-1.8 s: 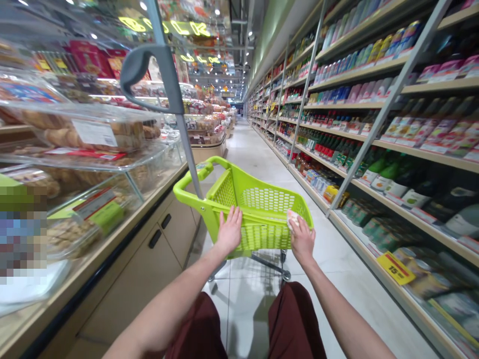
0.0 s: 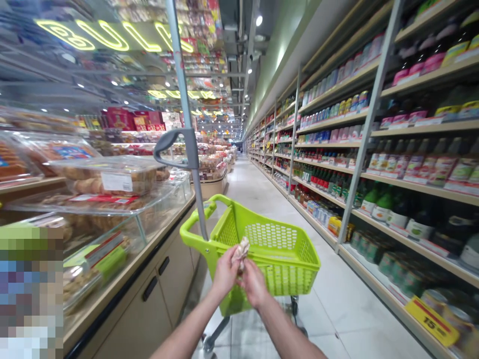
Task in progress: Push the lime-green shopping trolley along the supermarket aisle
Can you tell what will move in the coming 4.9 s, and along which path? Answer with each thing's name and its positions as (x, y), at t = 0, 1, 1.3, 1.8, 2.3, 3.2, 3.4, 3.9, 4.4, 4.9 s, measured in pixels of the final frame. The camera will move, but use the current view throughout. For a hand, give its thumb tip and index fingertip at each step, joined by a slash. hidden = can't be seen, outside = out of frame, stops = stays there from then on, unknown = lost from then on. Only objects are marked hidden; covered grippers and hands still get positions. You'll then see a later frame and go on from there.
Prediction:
white patterned cloth: (242, 250) (243, 250) (244, 249) (253, 251) (236, 246) (241, 247) (260, 253) (273, 254) (307, 256) (313, 256)
left hand: (238, 256)/(240, 243) (246, 260)/(252, 253) (245, 257)/(251, 252) (255, 262)/(259, 257) (234, 257)/(243, 251) (230, 259)/(233, 244) stops
right hand: (245, 257)/(243, 256) (274, 273)/(270, 255) (276, 275)/(271, 256) (276, 276)/(270, 256) (273, 274)/(270, 256) (242, 260)/(236, 246) (265, 264)/(258, 251) (267, 266)/(266, 252) (302, 262)/(301, 252) (311, 260)/(309, 252)

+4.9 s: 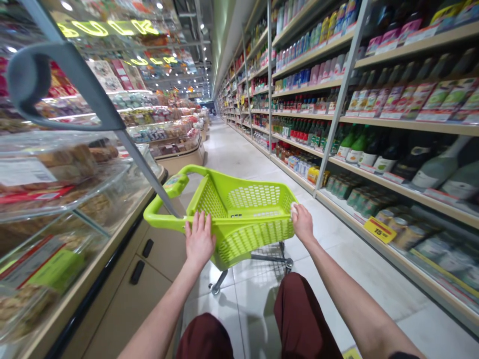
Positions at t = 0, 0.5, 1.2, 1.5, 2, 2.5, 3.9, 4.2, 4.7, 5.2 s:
lime-green shopping trolley: (230, 215) (229, 216) (238, 216) stops
white patterned cloth: (295, 208) (248, 215) (238, 210) (245, 207) (219, 212) (154, 128) (182, 218) (229, 211) (222, 212) (224, 216)
left hand: (212, 234)/(211, 215) (213, 235)/(212, 216) (229, 239)/(231, 221) (201, 237)/(197, 217) (202, 238)/(200, 217) (190, 228)/(182, 208) (180, 234)/(171, 212) (183, 235)/(182, 216) (183, 237)/(184, 219) (184, 226)/(182, 217)
right hand: (293, 213)/(291, 206) (249, 223)/(245, 214) (242, 218)/(237, 208) (245, 214)/(243, 203) (223, 223)/(216, 214) (169, 159)/(149, 140) (186, 233)/(173, 225) (232, 223)/(223, 214) stops

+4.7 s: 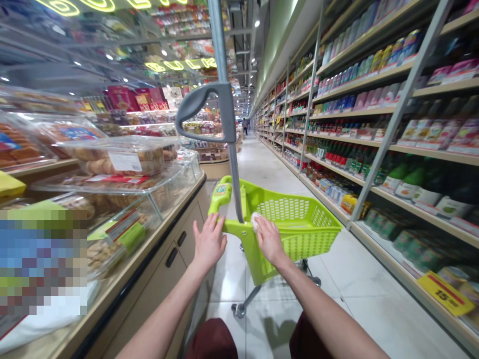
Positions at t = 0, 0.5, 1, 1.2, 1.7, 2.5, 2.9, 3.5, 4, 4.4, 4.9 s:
lime-green shopping trolley: (272, 229) (273, 226) (270, 231) (270, 237) (261, 245) (241, 268) (243, 272) (252, 275) (259, 267) stops
white patterned cloth: (256, 220) (257, 224) (269, 223) (261, 238) (264, 238) (261, 249) (272, 250) (262, 261) (304, 248) (272, 254) (271, 251)
left hand: (223, 234)/(225, 218) (224, 225)/(223, 217) (233, 235)/(234, 226) (239, 241)/(238, 226) (258, 255)/(252, 236) (261, 278)/(250, 241) (263, 278)/(252, 241) (262, 274)/(247, 240) (256, 263)/(249, 239) (261, 267)/(257, 240) (257, 268)/(256, 240)
right hand: (261, 231)/(256, 218) (260, 233)/(255, 221) (271, 226)/(270, 216) (270, 231)/(265, 216) (268, 245)/(261, 234) (269, 253)/(262, 239) (276, 258)/(273, 238) (264, 272)/(260, 253) (306, 252)/(302, 238) (278, 270)/(272, 252) (277, 272)/(270, 252)

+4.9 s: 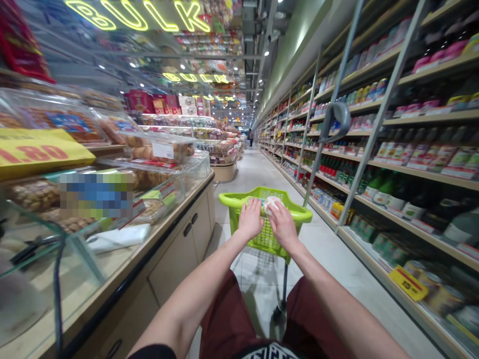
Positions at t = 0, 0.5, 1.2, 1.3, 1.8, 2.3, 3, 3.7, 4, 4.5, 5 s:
lime-green shopping trolley: (263, 219) (265, 223) (263, 222) (263, 222) (263, 223) (264, 219) (270, 215) (276, 218) (277, 217) (280, 219) (274, 221)
white patterned cloth: (272, 204) (275, 205) (258, 202) (260, 202) (258, 201) (263, 197) (260, 202) (258, 197) (277, 202) (294, 205) (288, 199)
left hand: (262, 218)/(262, 202) (261, 215)/(257, 201) (250, 214)/(250, 200) (248, 214)/(248, 199) (250, 214)/(249, 197) (267, 198)/(263, 190) (259, 205)/(266, 200) (264, 200)/(263, 198) (284, 211)/(284, 203) (298, 215)/(299, 207) (294, 210)/(296, 205)
right hand: (275, 216)/(271, 206) (277, 216)/(273, 206) (260, 214)/(255, 206) (264, 214)/(258, 205) (261, 213)/(256, 203) (273, 202)/(268, 199) (291, 218)/(288, 199) (293, 222)/(292, 200) (296, 222)/(295, 201) (306, 222)/(306, 203) (306, 221)/(304, 203)

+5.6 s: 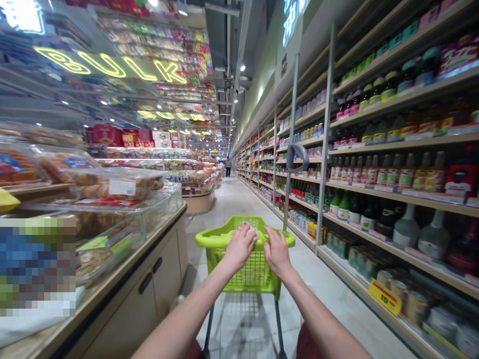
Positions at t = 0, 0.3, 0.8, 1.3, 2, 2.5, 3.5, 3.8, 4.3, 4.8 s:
white patterned cloth: (249, 230) (232, 231) (248, 230) (250, 231) (232, 233) (224, 231) (247, 242) (251, 241) (253, 240) (256, 241)
left hand: (252, 239)/(256, 234) (238, 237)/(240, 234) (251, 242)/(254, 237) (254, 241)/(257, 236) (235, 239)/(238, 233) (228, 240)/(231, 234) (249, 247)/(253, 245) (251, 249)/(256, 244) (253, 245)/(257, 245) (259, 243)/(264, 241)
right hand: (269, 243)/(264, 228) (272, 250)/(266, 239) (270, 248)/(266, 237) (269, 250)/(264, 238) (271, 243)/(268, 232) (255, 247)/(251, 234) (274, 246)/(268, 239) (281, 243)/(279, 233) (283, 241)/(286, 230) (277, 243)/(273, 234)

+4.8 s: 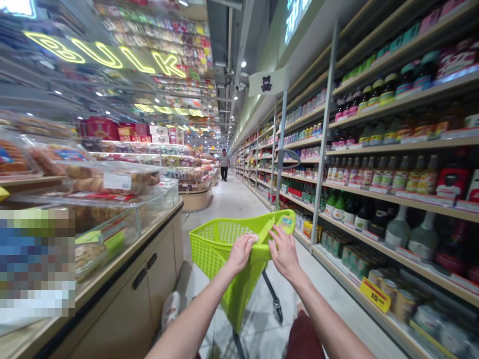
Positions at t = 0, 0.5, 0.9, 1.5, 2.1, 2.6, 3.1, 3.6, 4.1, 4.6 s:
lime-green shopping trolley: (239, 257) (240, 258) (243, 252) (240, 254) (241, 250) (242, 249) (244, 245) (244, 246) (247, 253) (250, 252)
white patterned cloth: (252, 238) (251, 238) (261, 238) (260, 240) (265, 236) (266, 235) (278, 243) (265, 240) (280, 238) (275, 280)
left hand: (255, 241)/(259, 239) (257, 245)/(261, 240) (264, 243)/(268, 238) (263, 242)/(266, 238) (267, 245)/(271, 238) (267, 241)/(272, 236) (274, 243)/(275, 233) (260, 248)/(258, 240) (246, 261)/(245, 247) (250, 266)/(251, 247)
right hand: (272, 241)/(269, 232) (286, 250)/(281, 238) (284, 248)/(279, 240) (281, 248)/(278, 241) (288, 245)/(284, 239) (283, 247)/(278, 237) (280, 248)/(279, 234) (267, 247)/(262, 239) (285, 249)/(276, 237) (279, 288)/(270, 281)

